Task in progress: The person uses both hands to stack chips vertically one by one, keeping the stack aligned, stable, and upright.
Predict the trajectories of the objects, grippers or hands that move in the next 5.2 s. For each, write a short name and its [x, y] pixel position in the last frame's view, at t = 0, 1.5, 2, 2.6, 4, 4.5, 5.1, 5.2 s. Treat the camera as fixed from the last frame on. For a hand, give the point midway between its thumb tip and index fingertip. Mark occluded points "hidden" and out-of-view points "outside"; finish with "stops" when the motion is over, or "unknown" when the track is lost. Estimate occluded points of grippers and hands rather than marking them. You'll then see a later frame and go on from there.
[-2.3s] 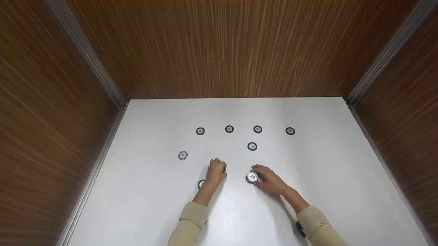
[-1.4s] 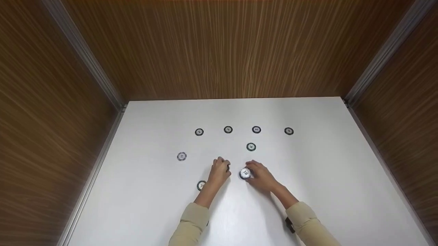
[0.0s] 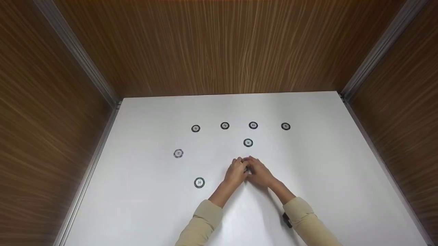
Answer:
green poker chip: [199, 182] [199, 182] hidden hidden [211, 174] [217, 172] [229, 169] [232, 169]
left hand: [251, 166] [228, 176] [209, 180] [209, 180] [217, 174] [223, 171] [234, 169] [237, 168]

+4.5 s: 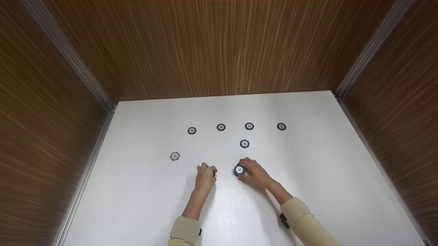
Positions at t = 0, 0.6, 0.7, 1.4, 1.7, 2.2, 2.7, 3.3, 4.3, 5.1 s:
green poker chip: [214, 174] [226, 171] [229, 170] [238, 170] stops
left hand: [220, 173] [231, 170] [234, 169] [243, 167] [245, 168] [242, 168] [239, 169] stops

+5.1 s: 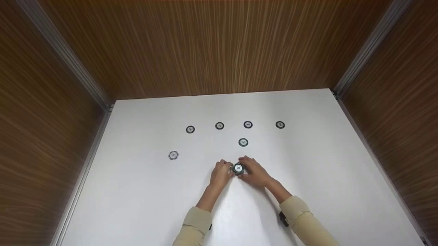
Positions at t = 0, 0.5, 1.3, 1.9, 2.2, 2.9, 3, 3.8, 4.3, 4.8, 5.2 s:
purple and white poker chip: [173, 155] [173, 155] [173, 155] [173, 155] [173, 155] [176, 152] [176, 152] [185, 156] [190, 158] [196, 160] [207, 160]
left hand: [237, 168] [213, 165] [185, 166] [182, 162] [181, 155] [183, 153] [183, 153] [190, 157] [193, 159] [201, 162] [213, 160]

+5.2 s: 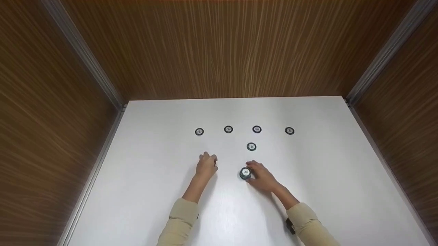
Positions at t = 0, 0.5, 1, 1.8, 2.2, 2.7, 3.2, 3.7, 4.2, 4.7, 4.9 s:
purple and white poker chip: [215, 163] [228, 166] [239, 169] [248, 172] stops
left hand: [220, 163] [234, 166] [243, 167] [252, 170] [252, 169] [252, 169] [248, 173] stops
right hand: [250, 171] [250, 171] [250, 171] [250, 170] [250, 170] [250, 170] [250, 171] [252, 171] [256, 155] [254, 147] [253, 147]

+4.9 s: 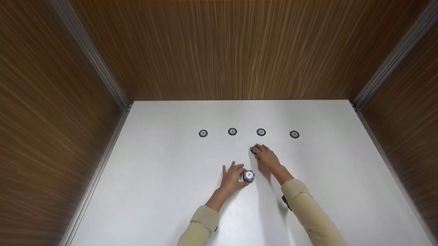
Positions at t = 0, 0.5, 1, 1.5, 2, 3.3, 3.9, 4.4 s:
green poker chip: [254, 150] [256, 153] [260, 157] [261, 161] [259, 169] [248, 175] stops
right hand: [258, 150] [259, 152] [261, 155] [261, 160] [257, 168] [248, 175] stops

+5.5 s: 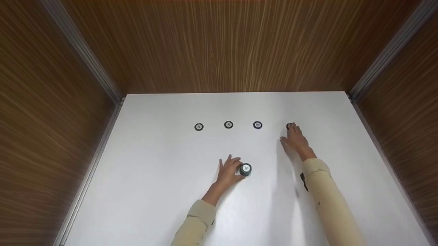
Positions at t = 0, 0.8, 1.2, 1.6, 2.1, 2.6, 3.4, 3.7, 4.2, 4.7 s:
black poker chip: [289, 126] [287, 135] [286, 140] [286, 142] [283, 145] [275, 149] [259, 157] [254, 160] [247, 167] [245, 169]
right hand: [290, 130] [290, 134] [288, 137] [287, 138] [282, 142] [275, 147] [259, 156] [253, 159] [248, 166] [246, 170]

